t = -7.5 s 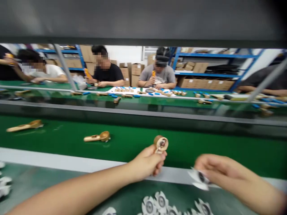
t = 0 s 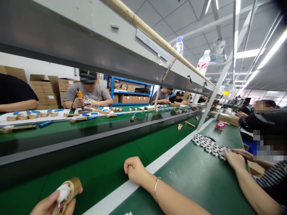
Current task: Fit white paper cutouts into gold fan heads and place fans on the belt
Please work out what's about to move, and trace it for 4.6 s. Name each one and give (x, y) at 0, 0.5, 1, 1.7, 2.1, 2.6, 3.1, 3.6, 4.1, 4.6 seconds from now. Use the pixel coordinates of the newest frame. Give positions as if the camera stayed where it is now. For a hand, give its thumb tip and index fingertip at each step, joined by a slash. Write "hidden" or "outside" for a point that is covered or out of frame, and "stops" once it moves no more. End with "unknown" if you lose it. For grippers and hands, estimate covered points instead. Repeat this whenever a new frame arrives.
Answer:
gold handheld fan housing: hidden hidden (66, 197) outside outside outside outside (77, 178) hidden hidden
gold handheld fan housing: (180, 127) (180, 127) (180, 127) (180, 127) (180, 127) (180, 127) (180, 127) (180, 127) (180, 127) (168, 130)
white fan-blade cutout: hidden hidden (62, 196) (92, 200) (95, 210) (94, 214) (96, 206) (83, 178) hidden hidden
right hand: (128, 168)/(126, 174) (126, 158)/(131, 165) (127, 157)/(132, 163) (125, 169)/(118, 173) (98, 214)/(91, 212) outside outside (147, 143)/(147, 139) (159, 145)/(161, 140) (160, 142)/(163, 143)

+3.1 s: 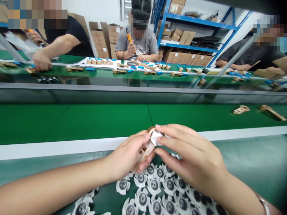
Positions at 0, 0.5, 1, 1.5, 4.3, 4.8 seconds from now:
gold handheld fan housing: (147, 145) (137, 114) (46, 118) stops
gold handheld fan housing: (241, 110) (241, 110) (241, 110) (228, 107) (159, 98) (161, 102)
white fan-blade cutout: (156, 137) (140, 116) hidden hidden (64, 117) (64, 117)
left hand: (150, 134)/(154, 148) (133, 118)/(135, 109) (139, 125)/(140, 111) (139, 125)/(139, 117) (145, 127)/(143, 130) (147, 129)/(149, 128)
right hand: (162, 149)/(157, 144) (204, 110)/(205, 106) (214, 118)/(220, 114) (219, 115)/(221, 118) unknown

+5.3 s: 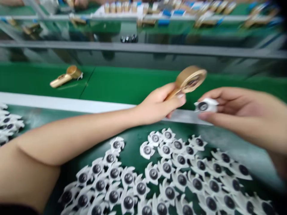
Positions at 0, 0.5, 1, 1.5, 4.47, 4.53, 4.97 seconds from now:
gold handheld fan housing: (186, 84) (209, 86) (208, 95) (205, 94) (101, 57) stops
gold handheld fan housing: hidden hidden hidden hidden (168, 85) (169, 85) (194, 92)
white fan-blade cutout: hidden hidden hidden hidden (196, 117) (197, 112) (191, 113)
left hand: (188, 97)/(186, 97) (187, 101)/(182, 104) (187, 108)/(179, 109) (189, 120)/(177, 104) (171, 93)/(170, 90) (172, 93)/(171, 91) (180, 105)/(179, 107)

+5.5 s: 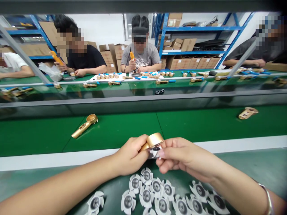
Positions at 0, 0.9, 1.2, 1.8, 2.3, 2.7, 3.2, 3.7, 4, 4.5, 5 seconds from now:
gold handheld fan housing: (152, 142) (148, 143) (149, 148) (143, 148) (130, 121) (95, 126) stops
gold handheld fan housing: (248, 113) (248, 113) (248, 113) (248, 113) (248, 113) (224, 111) (175, 121) hidden (119, 128) (126, 128) (137, 126)
white fan-blade cutout: (157, 152) (157, 152) (160, 156) (157, 152) (140, 123) hidden hidden hidden hidden hidden hidden
white fan-blade cutout: hidden hidden hidden hidden hidden hidden hidden hidden (146, 176) (146, 176) (155, 149)
left hand: (147, 150)/(150, 152) (142, 149)/(148, 146) (145, 153)/(149, 148) (147, 154)/(148, 145) (133, 127)/(132, 127) (140, 137)/(141, 121) (144, 144)/(146, 129) (149, 134)/(152, 140) (138, 123)/(138, 127) (138, 125)/(139, 128) (145, 134)/(146, 133)
right hand: (157, 153)/(160, 156) (158, 150)/(155, 142) (158, 165)/(150, 147) unknown

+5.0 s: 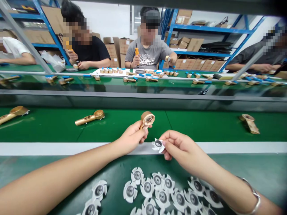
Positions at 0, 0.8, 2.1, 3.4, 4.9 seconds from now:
gold handheld fan housing: (146, 121) (157, 135) (118, 122) stops
gold handheld fan housing: (249, 123) (249, 123) (209, 116) (136, 127) (159, 137)
white fan-blade cutout: (158, 145) (163, 143) hidden hidden (98, 117)
white fan-blade cutout: hidden hidden hidden (157, 182) (160, 146)
left hand: (148, 130)/(149, 129) (147, 141)/(153, 139) (142, 130)/(143, 116) (141, 121)/(144, 126) (156, 156)/(158, 129)
right hand: (162, 142)/(161, 145) (166, 138)/(170, 133) (207, 121)/(209, 115) (162, 173)/(155, 179) (166, 141)/(170, 135)

